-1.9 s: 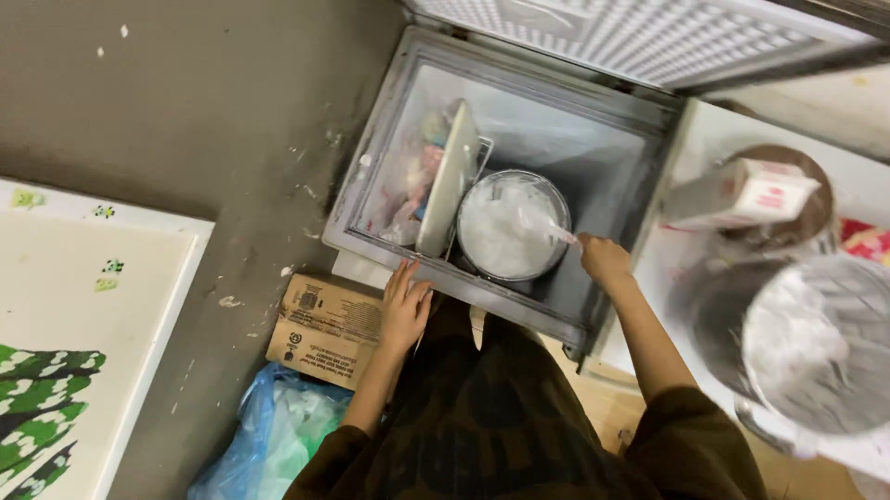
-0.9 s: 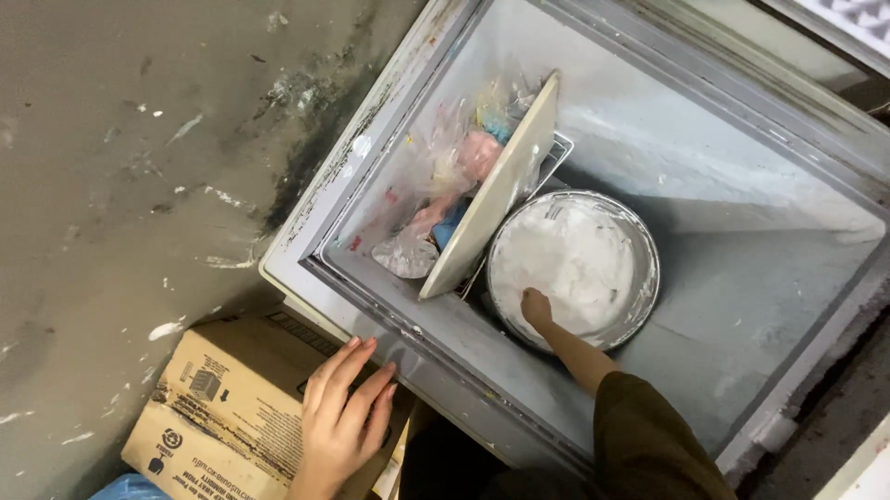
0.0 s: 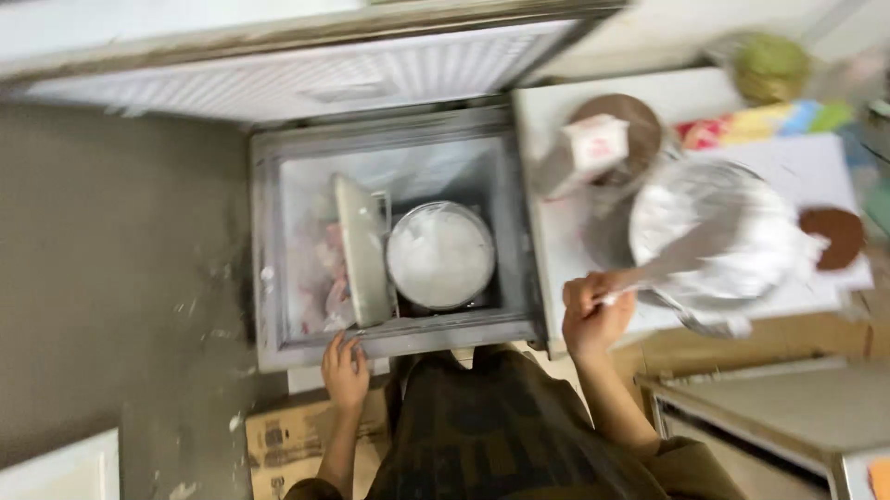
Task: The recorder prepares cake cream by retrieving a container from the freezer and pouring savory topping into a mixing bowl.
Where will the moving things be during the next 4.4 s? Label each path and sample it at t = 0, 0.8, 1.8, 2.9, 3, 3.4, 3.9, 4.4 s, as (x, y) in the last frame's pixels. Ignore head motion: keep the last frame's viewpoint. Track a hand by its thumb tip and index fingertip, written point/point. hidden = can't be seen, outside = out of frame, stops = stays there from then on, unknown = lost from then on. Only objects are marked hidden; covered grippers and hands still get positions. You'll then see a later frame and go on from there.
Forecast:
cream rectangular tray: (362, 250) (371, 236) (448, 239) hidden hidden hidden hidden hidden
left hand: (358, 347)/(355, 337) (371, 295)/(361, 282) (511, 273)/(502, 252) (674, 404)/(700, 387) (698, 409)/(722, 394) (776, 474)/(799, 462) outside outside
right hand: (595, 281)/(586, 282) (515, 249)/(521, 250) (569, 315)/(569, 296) outside outside outside outside outside

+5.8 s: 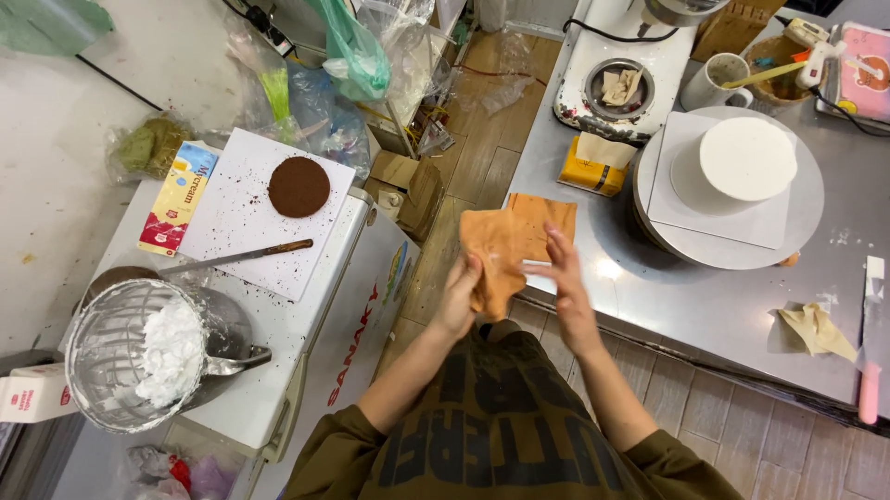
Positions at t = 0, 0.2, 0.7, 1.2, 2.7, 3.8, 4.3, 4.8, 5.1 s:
white and red topping carton: (38, 394) (38, 394) (38, 394) (38, 394) (38, 394) (125, 351) (128, 413) (213, 426) (210, 432)
crumpled orange cloth: (492, 260) (496, 255) (525, 256) (540, 262) hidden hidden (391, 355) stops
left hand: (486, 264)/(493, 250) (498, 262)/(494, 241) (527, 280)/(518, 240) (502, 246)/(519, 228) (504, 307)/(507, 281) (108, 340)/(94, 315) (159, 423)/(123, 379) (250, 430)/(216, 387) (240, 439)/(209, 398)
right hand: (557, 294)/(528, 259) (552, 287)/(480, 272) (532, 308)/(522, 261) (533, 291)/(562, 242) (604, 235)/(616, 221) (334, 351)/(320, 348) (266, 409)/(245, 399) (252, 425)/(223, 383) (257, 430)/(229, 381)

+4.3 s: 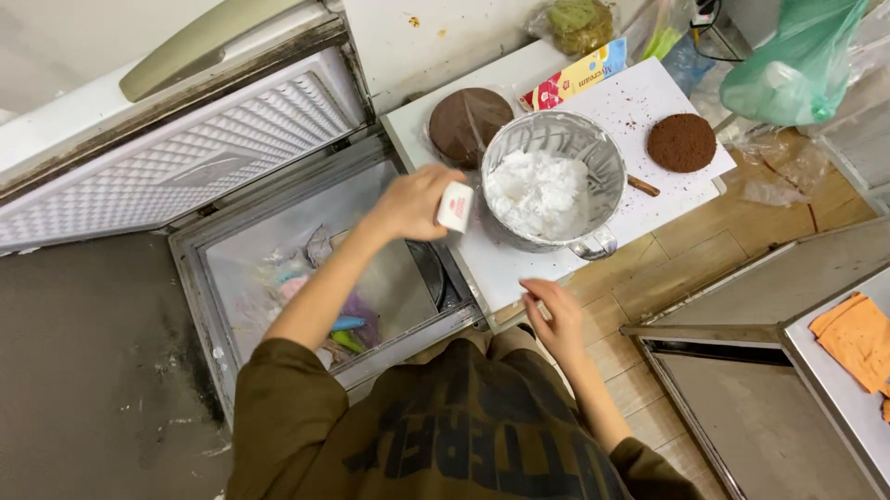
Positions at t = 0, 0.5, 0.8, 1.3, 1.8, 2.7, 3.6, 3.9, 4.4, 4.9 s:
white and red topping carton: (453, 208) (507, 280) (508, 283) (507, 281) (509, 290) (505, 281) (501, 283) (508, 282) (507, 293) (507, 290)
left hand: (443, 230)/(460, 179) (496, 298)/(520, 251) (495, 301)/(516, 255) (495, 293)/(511, 250) (497, 304)/(517, 264) (498, 292)/(499, 264) (509, 257)/(512, 243) (508, 275)/(504, 274) (506, 283)/(508, 276) (507, 292)/(500, 280)
right hand: (525, 298)/(527, 279) (497, 296)/(514, 250) (496, 303)/(519, 253) (499, 305)/(518, 253) (516, 313)/(528, 269) (514, 297)/(531, 272) (517, 283)/(529, 283) (520, 284)/(524, 283) stops

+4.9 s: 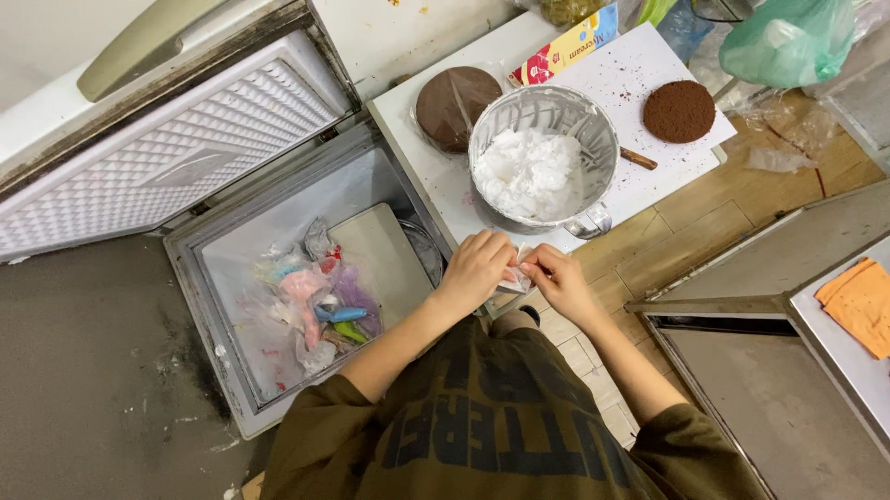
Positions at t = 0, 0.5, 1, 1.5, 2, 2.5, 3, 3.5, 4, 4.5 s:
left hand: (516, 276)/(508, 264) (514, 273)/(513, 264) (497, 274)/(501, 272) (507, 283)/(506, 274) (485, 269)/(485, 267) (506, 293)/(512, 253) (502, 303)/(512, 257) (496, 303)/(505, 269) (489, 281)/(493, 266) (489, 281)/(492, 269)
right hand: (524, 266)/(529, 267) (531, 264)/(517, 240) (527, 267)/(520, 256) (531, 273)/(524, 261) (534, 265)/(532, 258) (529, 305)/(543, 243) (510, 311)/(524, 257) (507, 311)/(521, 260) (503, 306)/(523, 258) (499, 310)/(519, 258)

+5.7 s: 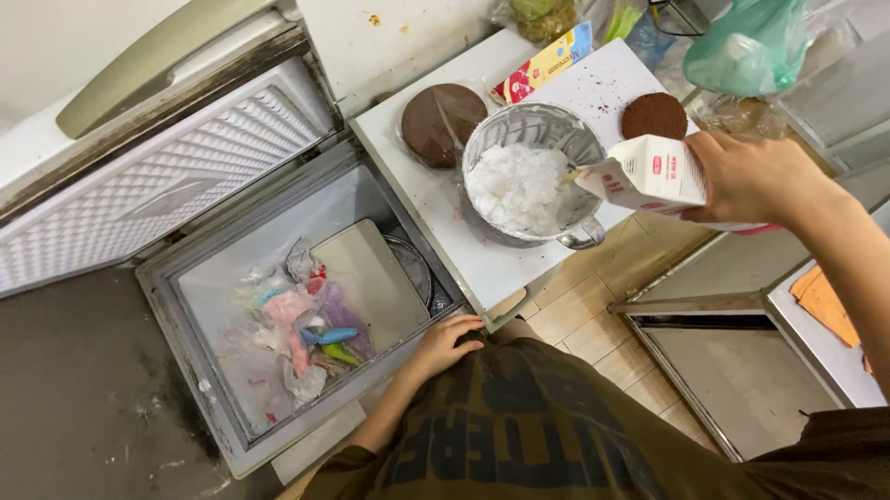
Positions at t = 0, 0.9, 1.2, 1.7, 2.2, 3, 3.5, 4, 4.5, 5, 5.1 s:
white and red topping carton: (661, 178) (634, 182) (668, 171) (660, 162) (646, 184) (512, 311) (513, 314) (513, 316) (528, 325) (515, 333) (515, 332)
left hand: (482, 344)/(483, 323) (460, 335)/(461, 321) (459, 336)/(461, 320) (459, 338)/(461, 322) (461, 334)/(464, 318) (484, 344)/(456, 301) (489, 352)/(469, 305) (482, 355)/(464, 308) (501, 337)/(502, 301) (500, 425)/(459, 303) (507, 419)/(467, 303)
right hand: (680, 217)/(697, 150) (658, 218)/(669, 149) (687, 211)/(709, 138) (658, 205)/(705, 138) (621, 235)/(636, 192) (506, 313)/(523, 281) (513, 315)/(521, 286) (517, 311)/(526, 287) (519, 335)/(534, 294) (532, 318)/(535, 298) (538, 309)/(535, 294)

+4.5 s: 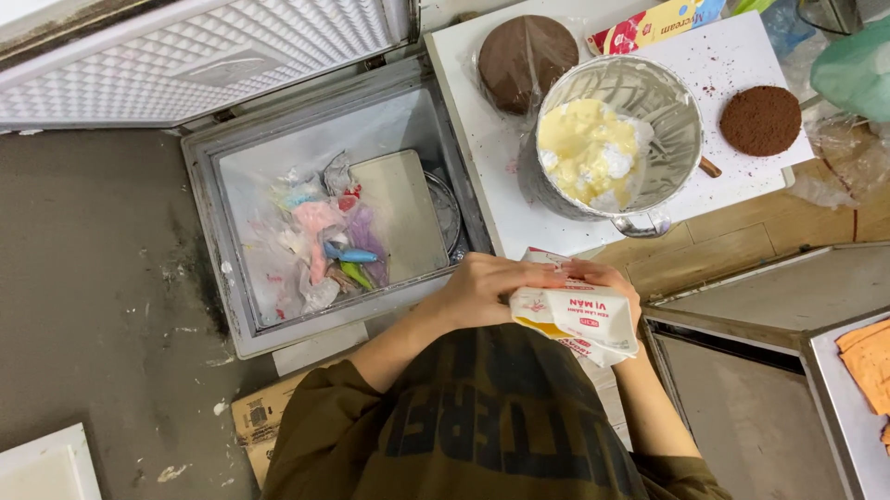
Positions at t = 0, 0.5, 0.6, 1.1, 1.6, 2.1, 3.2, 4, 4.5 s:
white and red topping carton: (573, 311) (565, 318) (563, 317) (570, 322) (576, 331) (585, 341) (650, 273) (728, 195) (663, 160)
left hand: (544, 318)/(556, 282) (538, 411)/(534, 282) (546, 406)/(543, 284) (533, 357)/(540, 258) (522, 334)/(551, 273) (540, 337)/(575, 283) (535, 346)/(555, 282) (506, 339)/(519, 288) (455, 310)/(466, 271)
right hand: (557, 318)/(585, 279) (575, 304)/(584, 283) (583, 295)/(584, 280) (572, 311)/(588, 282) (585, 311)/(591, 293) (593, 319)/(594, 304) (658, 309)/(698, 259) (724, 233)/(789, 171) (646, 190)/(691, 138)

